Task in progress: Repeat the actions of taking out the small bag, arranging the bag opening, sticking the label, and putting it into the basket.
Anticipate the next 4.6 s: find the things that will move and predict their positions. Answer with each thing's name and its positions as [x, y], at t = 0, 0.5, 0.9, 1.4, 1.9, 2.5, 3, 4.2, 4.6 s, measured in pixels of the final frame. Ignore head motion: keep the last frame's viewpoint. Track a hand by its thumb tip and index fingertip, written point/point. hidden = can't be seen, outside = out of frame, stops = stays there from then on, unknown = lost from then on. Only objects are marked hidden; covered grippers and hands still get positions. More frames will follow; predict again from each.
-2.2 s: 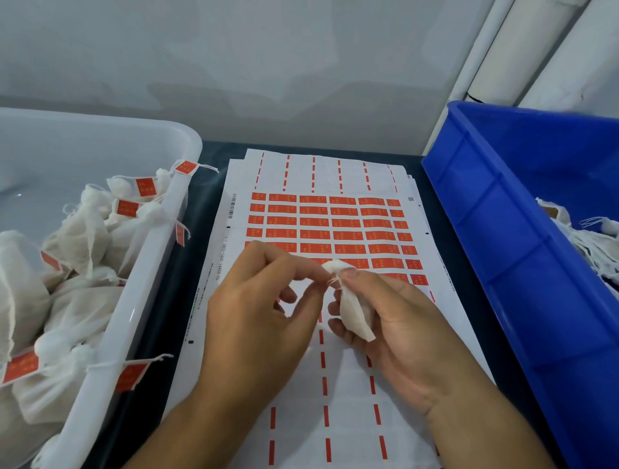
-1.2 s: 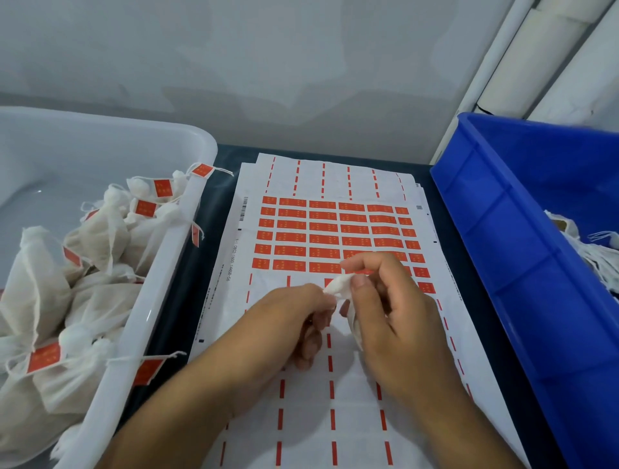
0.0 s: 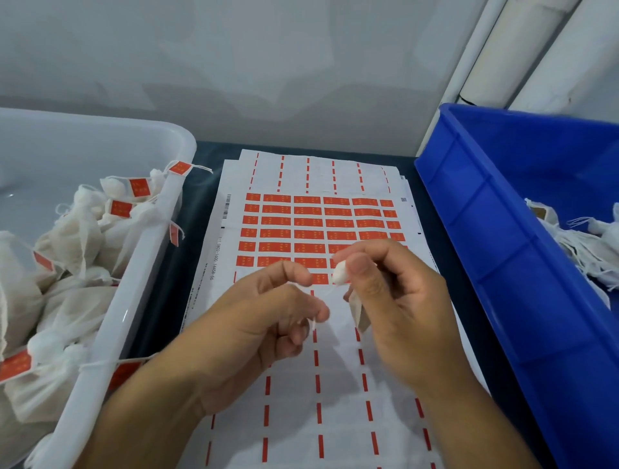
small white drawstring bag: [352, 295] [342, 294] [324, 324] [337, 297] [381, 266] [373, 254] [379, 255] [375, 260] [396, 246]
sheet of red labels: [319, 293] [319, 293] [319, 293] [319, 293] [319, 293] [315, 291] [317, 290] [337, 280] [343, 280]
left hand: [323, 319]/[319, 301] [306, 313]/[317, 311] [300, 301]/[305, 299] [300, 289]/[306, 294] [266, 278]/[235, 234] [262, 276]/[237, 234] [273, 281]/[248, 238] [315, 255]/[280, 220] [307, 282]/[299, 257]
right hand: [354, 257]/[336, 264] [341, 282]/[318, 252] [312, 297]/[315, 284] [322, 294]/[307, 288] [387, 241]/[393, 246] [373, 241]/[390, 233] [367, 255]/[378, 247] [345, 260]/[356, 247] [340, 272]/[343, 253]

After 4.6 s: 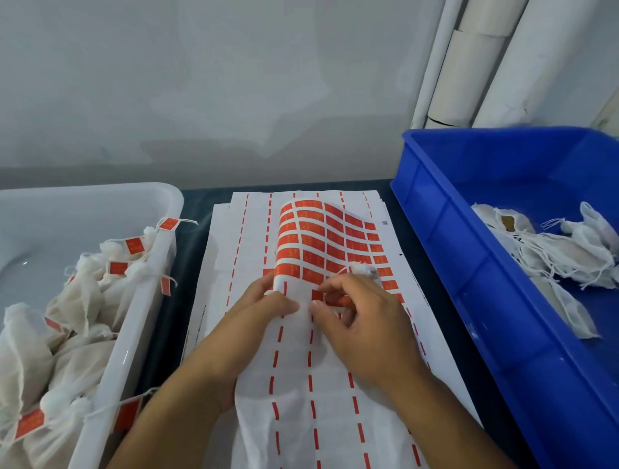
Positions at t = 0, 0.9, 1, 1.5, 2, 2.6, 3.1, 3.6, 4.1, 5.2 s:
small white drawstring bag: [363, 273] [367, 274] [365, 274] [369, 267] [368, 288] [367, 281] [345, 316] [319, 356] [321, 389] [311, 380]
sheet of red labels: [324, 308] [321, 307] [320, 308] [315, 305] [309, 315] stops
red label sticker: [321, 296] [320, 298] [320, 299] [335, 288] [356, 260] [401, 238] [384, 244] [326, 303] [318, 320] [309, 310]
left hand: [289, 314]/[282, 290] [298, 303]/[282, 270] [299, 303]/[283, 271] [289, 294]/[249, 260] [277, 312]/[216, 247] [363, 268]/[346, 241] [348, 262]/[349, 243] [305, 323]/[324, 285] [310, 339]/[333, 296] [309, 320]/[301, 257]
right hand: [312, 303]/[319, 283] [320, 298]/[319, 300] [322, 296]/[321, 299] [340, 280]/[336, 289] [366, 261]/[357, 270] [398, 253]/[411, 246] [394, 250]/[395, 247] [328, 299]/[334, 292] [307, 325]/[328, 317] [304, 319]/[303, 308]

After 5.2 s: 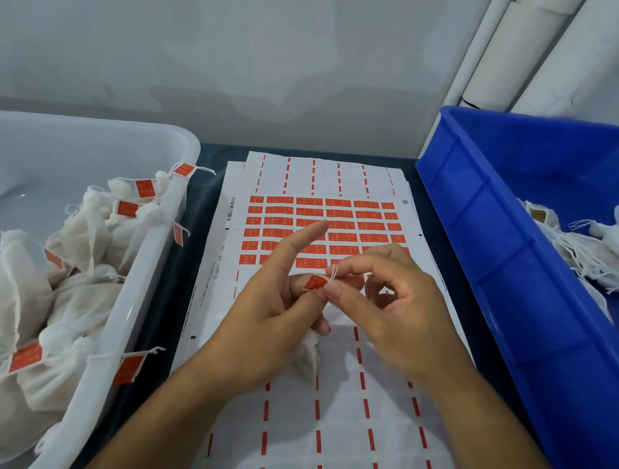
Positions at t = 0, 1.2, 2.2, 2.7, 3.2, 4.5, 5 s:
small white drawstring bag: [308, 353] [294, 299] [332, 256] [12, 266] [30, 286] stops
red label sticker: [316, 283] [339, 259] [318, 222] [64, 181] [88, 251] stops
left hand: [333, 287]/[334, 219] [340, 278]/[335, 260] [266, 240]/[281, 241] unknown
right hand: [329, 286]/[329, 274] [354, 268]/[372, 266] [320, 214]/[315, 220] [54, 167]/[49, 178] unknown

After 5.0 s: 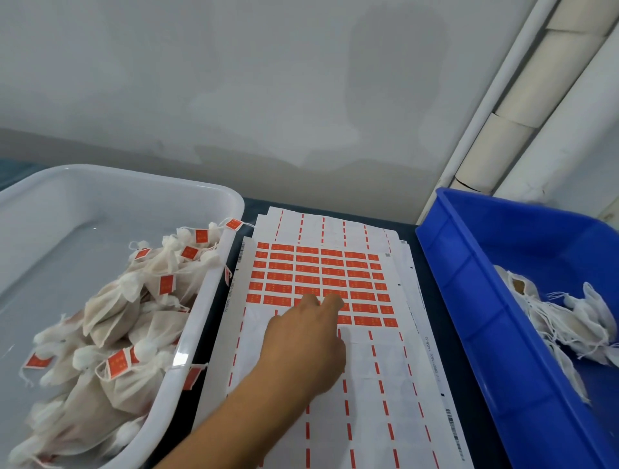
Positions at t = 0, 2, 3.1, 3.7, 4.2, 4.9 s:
small white drawstring bag: hidden hidden [346, 342] [346, 345] [353, 331] [311, 293]

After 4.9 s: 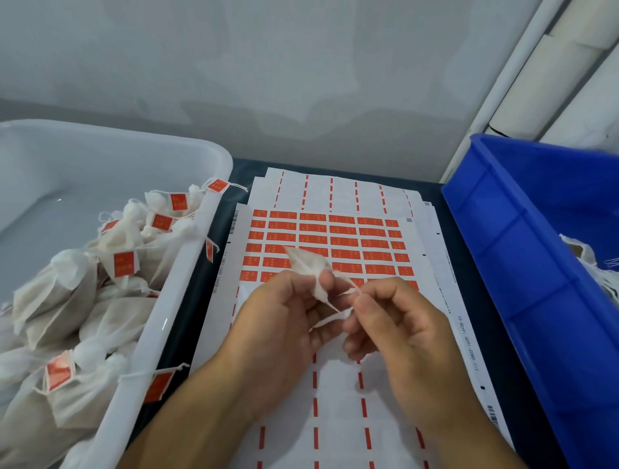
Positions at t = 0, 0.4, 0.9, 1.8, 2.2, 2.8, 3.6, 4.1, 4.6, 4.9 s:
small white drawstring bag: [314, 271] [342, 296] [352, 312] [369, 341] [370, 327] [377, 316] [376, 312] [369, 334] [372, 339] [374, 341]
left hand: [311, 274]/[352, 292] [357, 311]/[351, 354] [382, 331]/[396, 354] [348, 295]/[364, 332] [363, 316]/[381, 331] [381, 320]/[385, 336] [378, 308]/[377, 305] [364, 300]/[359, 305] [375, 308]/[366, 294] [373, 325]/[374, 295]
right hand: [356, 294]/[350, 307] [383, 284]/[372, 294] [357, 321]/[346, 319] [359, 350]/[347, 325] [368, 328]/[358, 304] [378, 314]/[362, 295] [381, 297]/[367, 297] [380, 300]/[349, 300] [386, 307]/[358, 298] [387, 306]/[357, 294]

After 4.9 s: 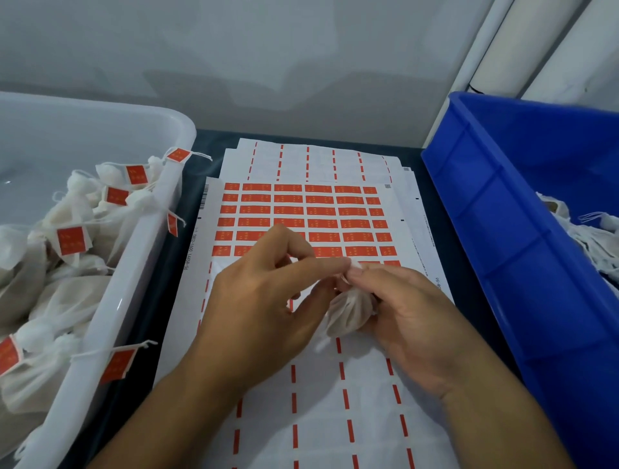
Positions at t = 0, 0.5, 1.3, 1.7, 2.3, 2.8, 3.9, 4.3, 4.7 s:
sheet of red labels: [303, 288] [303, 288] [303, 288] [303, 288] [303, 288] [303, 288] [290, 292] stops
small white drawstring bag: [350, 306] [354, 304] [347, 312] [338, 310] [282, 294] [279, 284] [252, 268] stops
left hand: [345, 288]/[347, 260] [343, 302]/[333, 283] [292, 255]/[283, 270] [295, 248]/[300, 260] [266, 220]/[288, 223] [290, 222]/[286, 190] [388, 264]/[377, 242] [389, 261]/[377, 259] [395, 264]/[384, 249]
right hand: [358, 269]/[329, 259] [345, 271]/[334, 272] [312, 303]/[314, 259] [303, 301]/[315, 287] [421, 255]/[429, 236] [415, 255]/[423, 239] [399, 246]/[394, 243] [395, 247]/[403, 236] [397, 249]/[399, 239]

